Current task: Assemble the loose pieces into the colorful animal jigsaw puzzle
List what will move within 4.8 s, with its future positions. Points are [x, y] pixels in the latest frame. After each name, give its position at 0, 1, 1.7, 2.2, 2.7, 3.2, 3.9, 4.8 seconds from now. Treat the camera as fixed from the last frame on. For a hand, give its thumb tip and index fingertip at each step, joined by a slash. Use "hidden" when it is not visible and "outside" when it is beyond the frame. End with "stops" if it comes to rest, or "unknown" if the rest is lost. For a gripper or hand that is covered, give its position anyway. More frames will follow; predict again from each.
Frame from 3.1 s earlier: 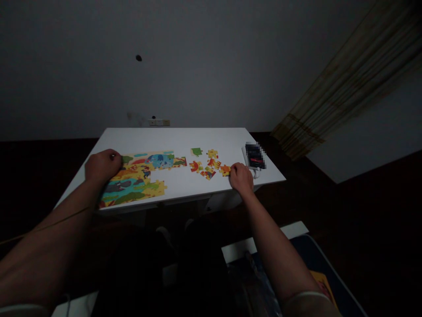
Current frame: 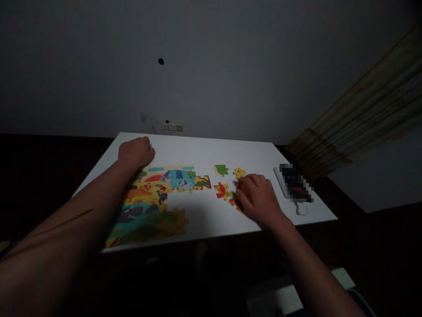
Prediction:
left hand: [151, 148]/[147, 146] [170, 139]/[167, 140] [169, 138]/[162, 139] [171, 139]/[163, 137] [171, 140]/[169, 140] [184, 213]/[186, 194] [177, 220]/[181, 224] [177, 223]/[181, 216]
right hand: [239, 191]/[237, 184] [228, 197]/[223, 185] [228, 188]/[221, 184] [226, 191]/[221, 186] [225, 190]/[221, 186] [241, 184]/[234, 183] [220, 194]/[222, 186] [221, 197]/[221, 185]

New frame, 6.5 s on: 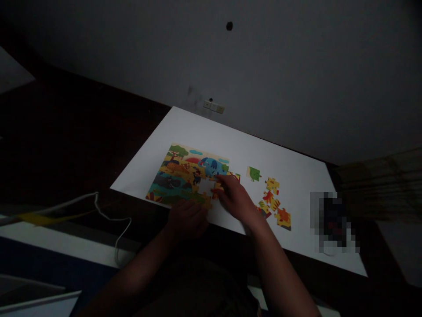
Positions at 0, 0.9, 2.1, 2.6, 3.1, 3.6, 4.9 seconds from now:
red lion mane puzzle piece: [217, 188] [216, 196] [229, 192] [237, 195] [242, 199] [242, 199] [241, 203]
red and yellow lion legs puzzle piece: [271, 200] [271, 200] [271, 200] [270, 198] [255, 208] [216, 202] [220, 200]
left hand: [204, 213]/[205, 216] [203, 197]/[207, 189] [220, 212]/[231, 199] [228, 218]/[238, 205] [199, 205]/[209, 196] [204, 200]/[211, 194] [216, 211]/[226, 208]
right hand: [218, 189]/[213, 177] [224, 191]/[219, 189] [260, 216]/[263, 206] [269, 204]/[274, 199] [254, 210]/[260, 197] [222, 202]/[221, 193] [240, 209]/[240, 194]

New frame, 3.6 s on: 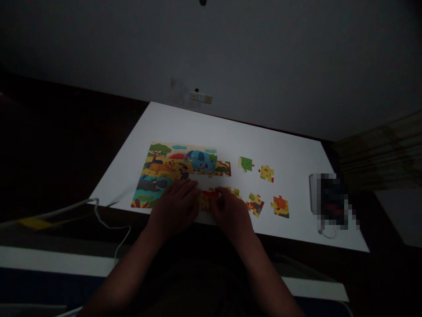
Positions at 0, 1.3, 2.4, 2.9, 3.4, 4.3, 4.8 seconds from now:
red lion mane puzzle piece: [233, 194] [233, 199] [211, 183] stops
yellow puzzle piece with dark patch: [255, 204] [255, 204] [255, 204] [255, 204] [250, 199] [242, 189] [223, 183]
left hand: [194, 201]/[201, 193] [207, 210]/[217, 206] [207, 210]/[216, 206] [207, 208]/[216, 200] [210, 206]/[217, 189] stops
right hand: [214, 200]/[213, 190] [233, 204]/[232, 189] [215, 182]/[211, 175] [215, 184]/[213, 174] [251, 197]/[243, 184] [239, 193]/[235, 180] [224, 187]/[219, 179]

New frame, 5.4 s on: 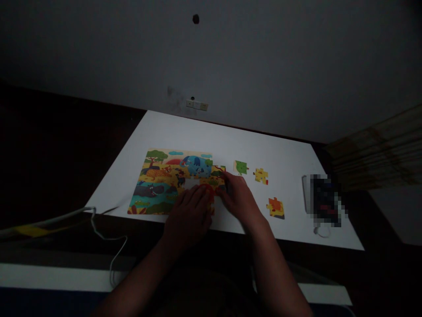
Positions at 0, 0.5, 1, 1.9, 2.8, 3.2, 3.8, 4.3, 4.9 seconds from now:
yellow puzzle piece: [261, 176] [261, 176] [261, 176] [261, 176] [261, 176] [261, 175] [263, 179] [202, 181] [193, 183]
orange and yellow corner puzzle piece: [276, 208] [276, 208] [276, 206] [227, 200] [223, 198] stops
left hand: [208, 209]/[212, 192] [207, 209]/[212, 193] [207, 207]/[214, 193] [203, 208]/[211, 194] [203, 208]/[210, 194] [204, 207]/[211, 195] [201, 212]/[207, 213] stops
right hand: [220, 190]/[218, 172] [219, 192]/[211, 184] [285, 214]/[277, 199] [232, 203]/[224, 196] [222, 207]/[214, 199] [259, 183]/[260, 168] [266, 180]/[268, 173] [207, 183]/[201, 174] [200, 184]/[194, 179]

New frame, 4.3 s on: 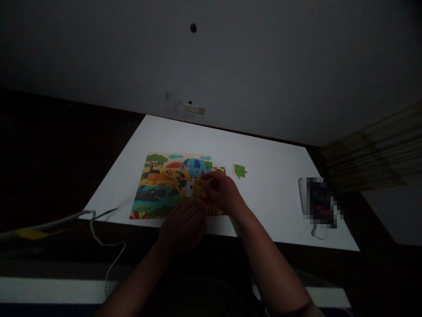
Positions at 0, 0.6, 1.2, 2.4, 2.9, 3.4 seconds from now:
green treetop puzzle piece: [239, 171] [239, 171] [239, 171] [233, 165] [217, 161] [215, 163]
yellow puzzle piece: [201, 186] [192, 187] [191, 187] [192, 181] stops
left hand: [201, 217]/[206, 219] [201, 219]/[207, 221] [201, 217]/[206, 220] [203, 210]/[206, 192] stops
right hand: [207, 187]/[201, 179] [199, 189]/[193, 184] [198, 190]/[188, 188] [234, 165]/[235, 157] [222, 159]/[222, 155] [216, 164]/[214, 160]

